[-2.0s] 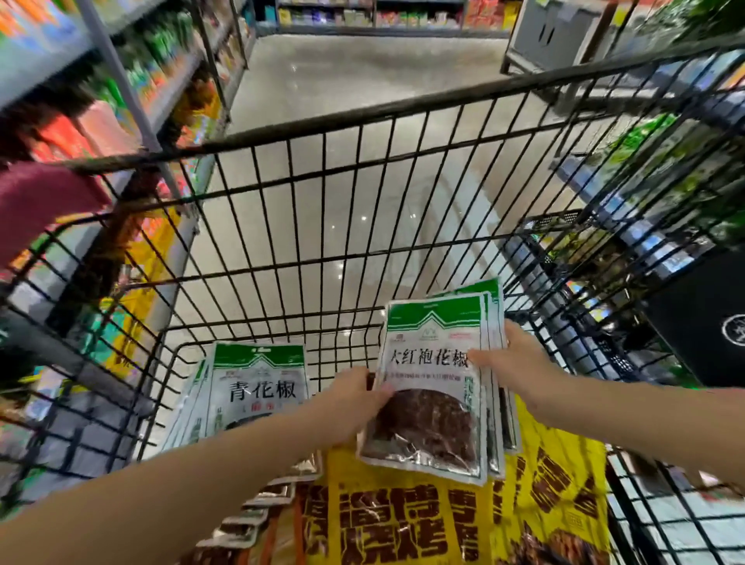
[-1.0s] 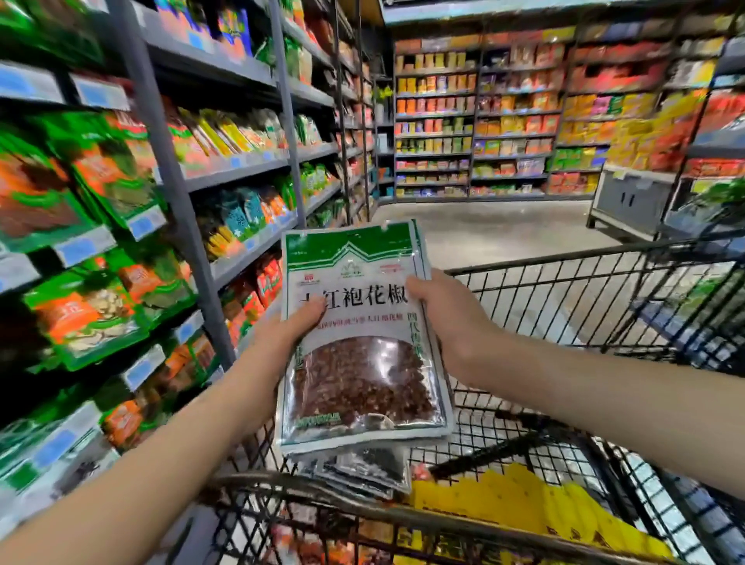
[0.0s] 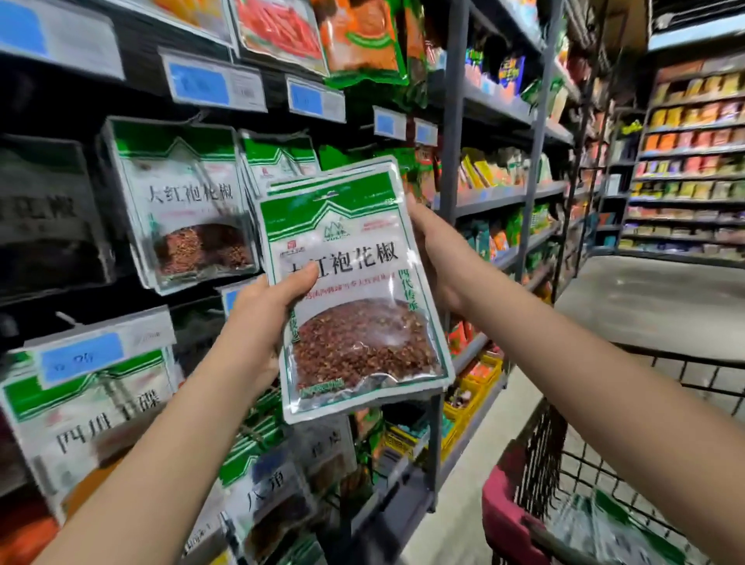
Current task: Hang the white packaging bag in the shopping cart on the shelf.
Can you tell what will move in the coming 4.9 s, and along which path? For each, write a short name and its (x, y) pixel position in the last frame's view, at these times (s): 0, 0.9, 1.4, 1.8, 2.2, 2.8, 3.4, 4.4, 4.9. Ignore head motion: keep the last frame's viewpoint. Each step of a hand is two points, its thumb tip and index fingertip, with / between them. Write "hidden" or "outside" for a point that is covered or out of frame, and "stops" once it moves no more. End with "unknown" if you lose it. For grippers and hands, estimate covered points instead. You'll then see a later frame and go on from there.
white red-peppercorn packet: (352, 291) (174, 304) (164, 300) (161, 297) (160, 301) (148, 301) (143, 294) (132, 286) (114, 280)
white red-peppercorn packet: hidden (261, 205) (249, 195) (243, 188) (249, 183) (223, 174) (193, 162) (193, 162) hidden
left hand: (329, 259)/(310, 263) (123, 270)/(130, 257) (116, 262)/(120, 246) (109, 258)/(113, 242) (114, 263)/(115, 248) (99, 262)/(100, 250) (91, 263)/(83, 249) (77, 245)/(68, 232) (57, 241)/(48, 226)
right hand: (402, 195)/(369, 226) (283, 152)/(293, 177) (278, 147)/(286, 169) (264, 140)/(276, 160) (269, 143)/(283, 153) (258, 149)/(262, 167) (209, 234)/(192, 255) (292, 192)/(316, 196) (274, 178)/(274, 172)

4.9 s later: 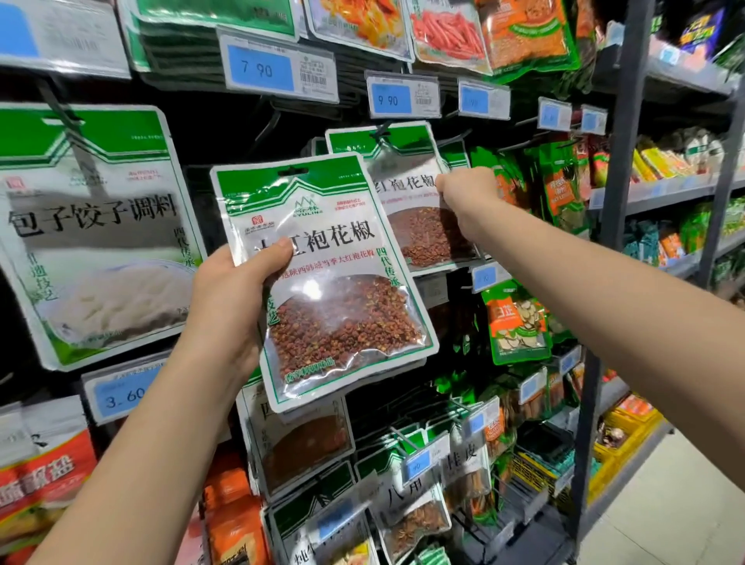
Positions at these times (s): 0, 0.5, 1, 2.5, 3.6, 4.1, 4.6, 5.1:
white red-peppercorn packet: (324, 277) (331, 284) (315, 281) (321, 282) (402, 200) (391, 207) (360, 208) (405, 201)
white red-peppercorn packet: hidden hidden (418, 242) (405, 206) (320, 174) hidden hidden hidden
left hand: (289, 244)/(282, 232) (294, 251)/(291, 239) (288, 242)/(280, 230) (294, 245)/(293, 231) (376, 194)/(338, 157) (387, 245)/(359, 185) (356, 254)/(331, 205) (622, 325)/(604, 294)
right hand: (440, 183)/(440, 176) (383, 217)/(374, 252) (458, 181)/(443, 204) (426, 161)/(432, 177) (427, 166)/(443, 166) (396, 229)/(413, 193) (360, 240)/(373, 210) (654, 375)/(634, 364)

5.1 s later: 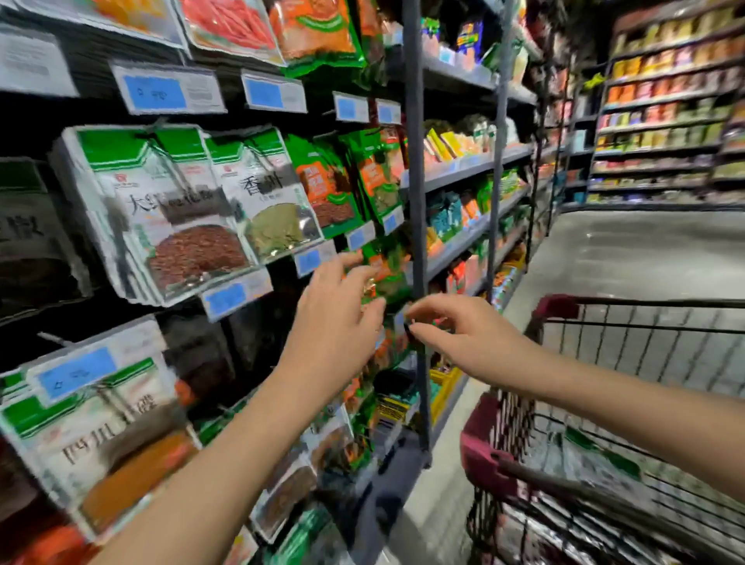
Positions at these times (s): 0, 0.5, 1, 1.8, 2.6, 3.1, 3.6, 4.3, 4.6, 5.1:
white green-peppercorn packet: (600, 472) (600, 472) (618, 474) (620, 479) (686, 404) (687, 309) (487, 238) (130, 252) (45, 282) outside
left hand: (382, 294)/(374, 271) (685, 473)/(664, 453) (600, 490)/(558, 443) (612, 471)/(573, 466) (690, 418)/(650, 386) (672, 317)/(647, 294) (483, 250)/(462, 236) (98, 246)/(44, 238) outside outside
right hand: (407, 327)/(400, 320) (735, 521)/(734, 522) (632, 507)/(641, 511) (640, 513)/(648, 516) (699, 438)/(691, 443) outside/(705, 353) (610, 215)/(547, 244) (218, 256)/(232, 273) (145, 278)/(166, 289) (111, 276)/(124, 294)

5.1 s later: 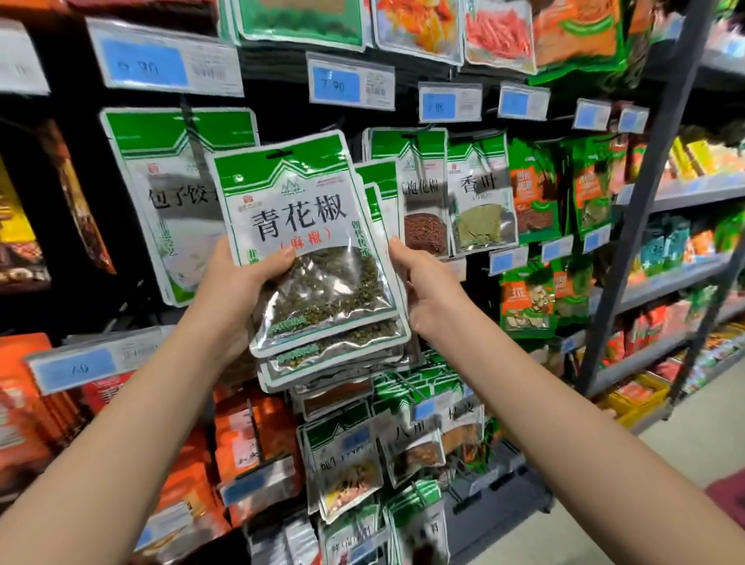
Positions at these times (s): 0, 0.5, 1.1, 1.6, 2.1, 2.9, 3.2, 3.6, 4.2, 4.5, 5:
white green-peppercorn packet: (303, 242) (235, 246) (231, 240) (217, 245) (229, 248) (215, 239) (215, 238) (213, 243) (239, 238) (233, 229) (196, 228)
white green-peppercorn packet: hidden (362, 231) (346, 197) (336, 196) (326, 185) hidden hidden hidden hidden hidden hidden
white green-peppercorn packet: hidden hidden hidden hidden hidden (343, 200) (343, 202) (326, 201) (340, 176) (340, 176) hidden
white green-peppercorn packet: hidden hidden hidden hidden hidden hidden hidden hidden hidden (337, 247) (344, 210)
left hand: (296, 253)/(272, 230) (223, 258)/(206, 238) (216, 253)/(206, 239) (203, 257)/(196, 238) (216, 262)/(202, 239) (204, 246)/(180, 224) (205, 245)/(182, 219) (200, 248)/(179, 221) (232, 253)/(204, 228) (224, 242)/(192, 217) (192, 240)/(165, 219)
right hand: (381, 242)/(383, 256) (399, 219)/(401, 227) (387, 193)/(391, 200) (378, 182)/(376, 190) (312, 270)/(300, 283) (382, 201)/(390, 204) (385, 197)/(391, 200) (361, 195)/(368, 196) (315, 234)/(317, 247) (331, 220)/(332, 241) (389, 174)/(386, 190)

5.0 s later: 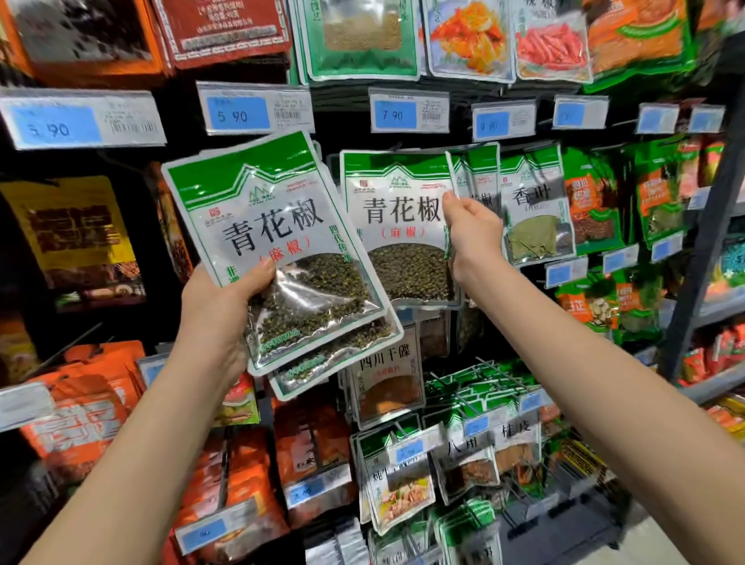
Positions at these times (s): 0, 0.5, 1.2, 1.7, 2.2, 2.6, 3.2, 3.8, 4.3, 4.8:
white green-peppercorn packet: (275, 250) (277, 255) (275, 258) (283, 262) (289, 260) (301, 260) (314, 263) (392, 227) (404, 218) (397, 222)
white green-peppercorn packet: (402, 228) (402, 220) (409, 218) (385, 211) hidden hidden hidden hidden hidden hidden
white green-peppercorn packet: hidden hidden hidden hidden (402, 237) (412, 221) (401, 216) hidden hidden hidden
left hand: (272, 261)/(249, 243) (276, 265)/(253, 249) (272, 265)/(252, 249) (273, 273)/(255, 251) (285, 269)/(268, 246) (291, 266)/(277, 245) (286, 258)/(291, 249) (363, 216)/(369, 224) (375, 210)/(371, 225) (380, 233)/(347, 207)
right hand: (444, 193)/(443, 209) (445, 189)/(440, 211) (446, 188)/(442, 203) (413, 206)/(427, 199) (436, 217)/(426, 226) (450, 210)/(456, 219) (433, 194)/(426, 211) (426, 194)/(432, 193) (440, 189)/(434, 190) (420, 215)/(453, 178)

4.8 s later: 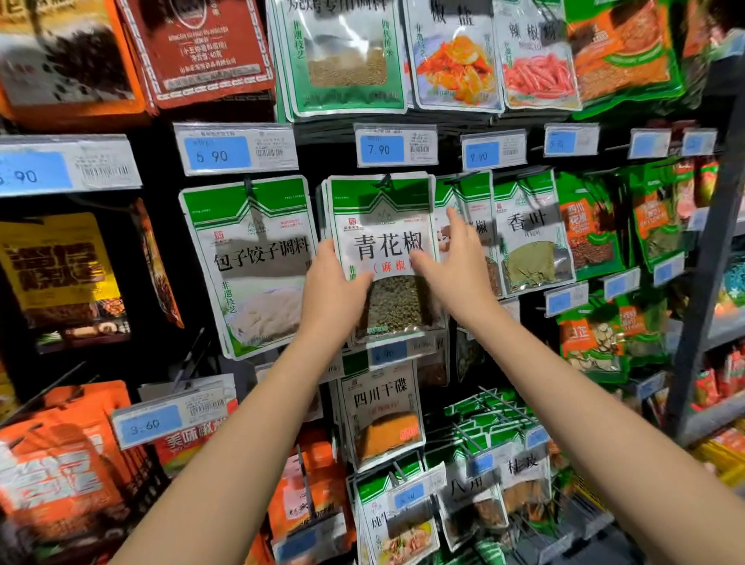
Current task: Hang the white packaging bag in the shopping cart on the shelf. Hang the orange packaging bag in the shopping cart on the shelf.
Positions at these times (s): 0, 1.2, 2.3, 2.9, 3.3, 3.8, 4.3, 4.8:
left hand: (370, 267)/(336, 240) (502, 359)/(490, 321) outside outside outside outside outside outside
right hand: (411, 248)/(445, 209) (572, 366)/(559, 341) unknown

